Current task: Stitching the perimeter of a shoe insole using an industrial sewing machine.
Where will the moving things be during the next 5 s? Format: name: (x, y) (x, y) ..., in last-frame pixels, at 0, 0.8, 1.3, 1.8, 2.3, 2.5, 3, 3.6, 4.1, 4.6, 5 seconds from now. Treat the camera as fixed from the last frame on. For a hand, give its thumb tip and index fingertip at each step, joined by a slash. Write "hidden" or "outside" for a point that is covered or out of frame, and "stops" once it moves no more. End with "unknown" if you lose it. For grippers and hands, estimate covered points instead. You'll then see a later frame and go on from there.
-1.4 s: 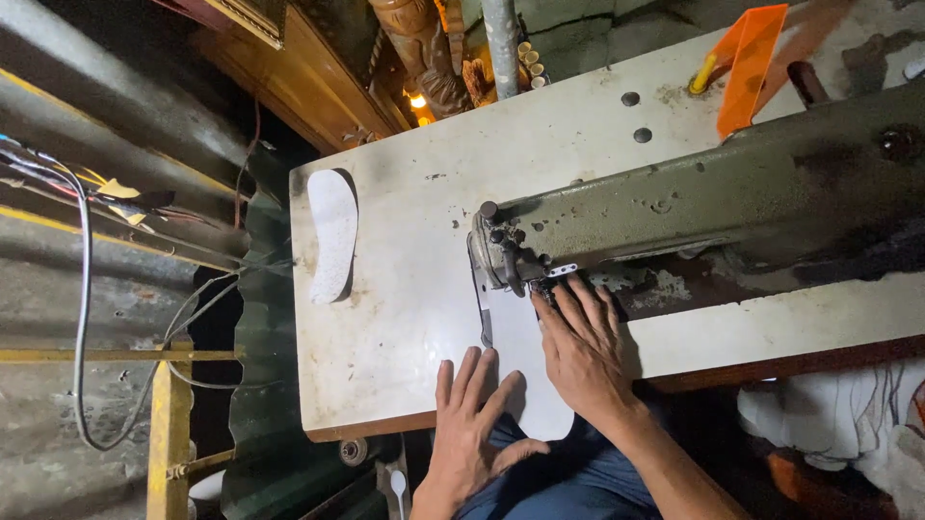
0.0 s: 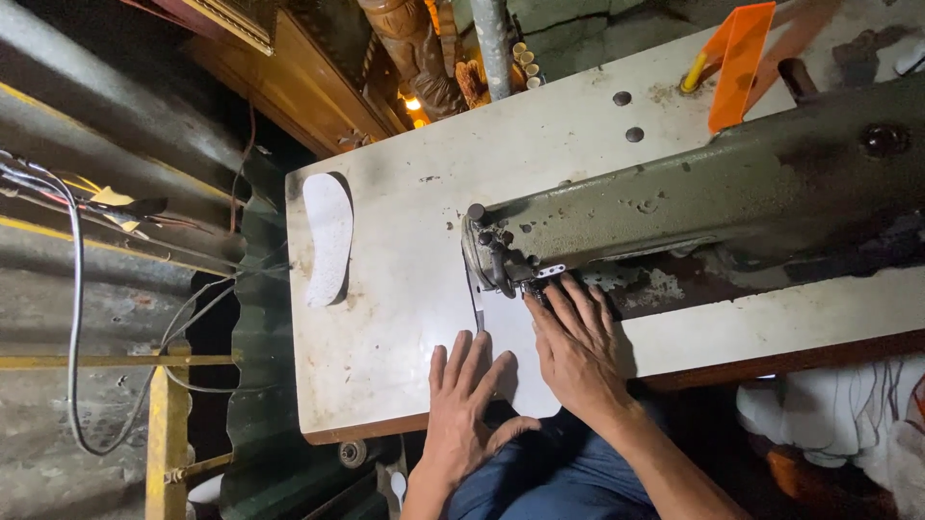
white shoe insole: (513, 335) (509, 324) (512, 320) (504, 313) (504, 311) (511, 315) (508, 296) (508, 278) (507, 268) (504, 261) (504, 255)
left hand: (537, 423)/(508, 350) (535, 410)/(506, 342) (525, 404)/(505, 346) unknown

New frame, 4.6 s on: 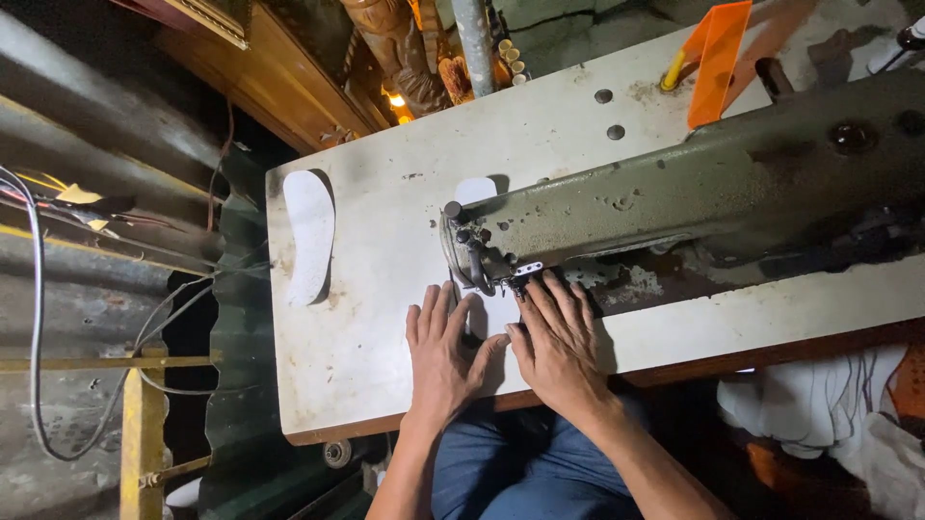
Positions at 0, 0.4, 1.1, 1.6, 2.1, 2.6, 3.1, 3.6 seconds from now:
white shoe insole: (486, 259) (485, 252) (482, 244) (480, 241) (476, 233) (469, 227) (461, 222) (451, 219)
left hand: (507, 338)/(472, 298) (506, 337)/(467, 278) (497, 327)/(468, 268) (493, 320)/(469, 265) (492, 314)/(470, 259) (486, 304)/(470, 261) (485, 299)/(464, 259) (476, 292)/(457, 256)

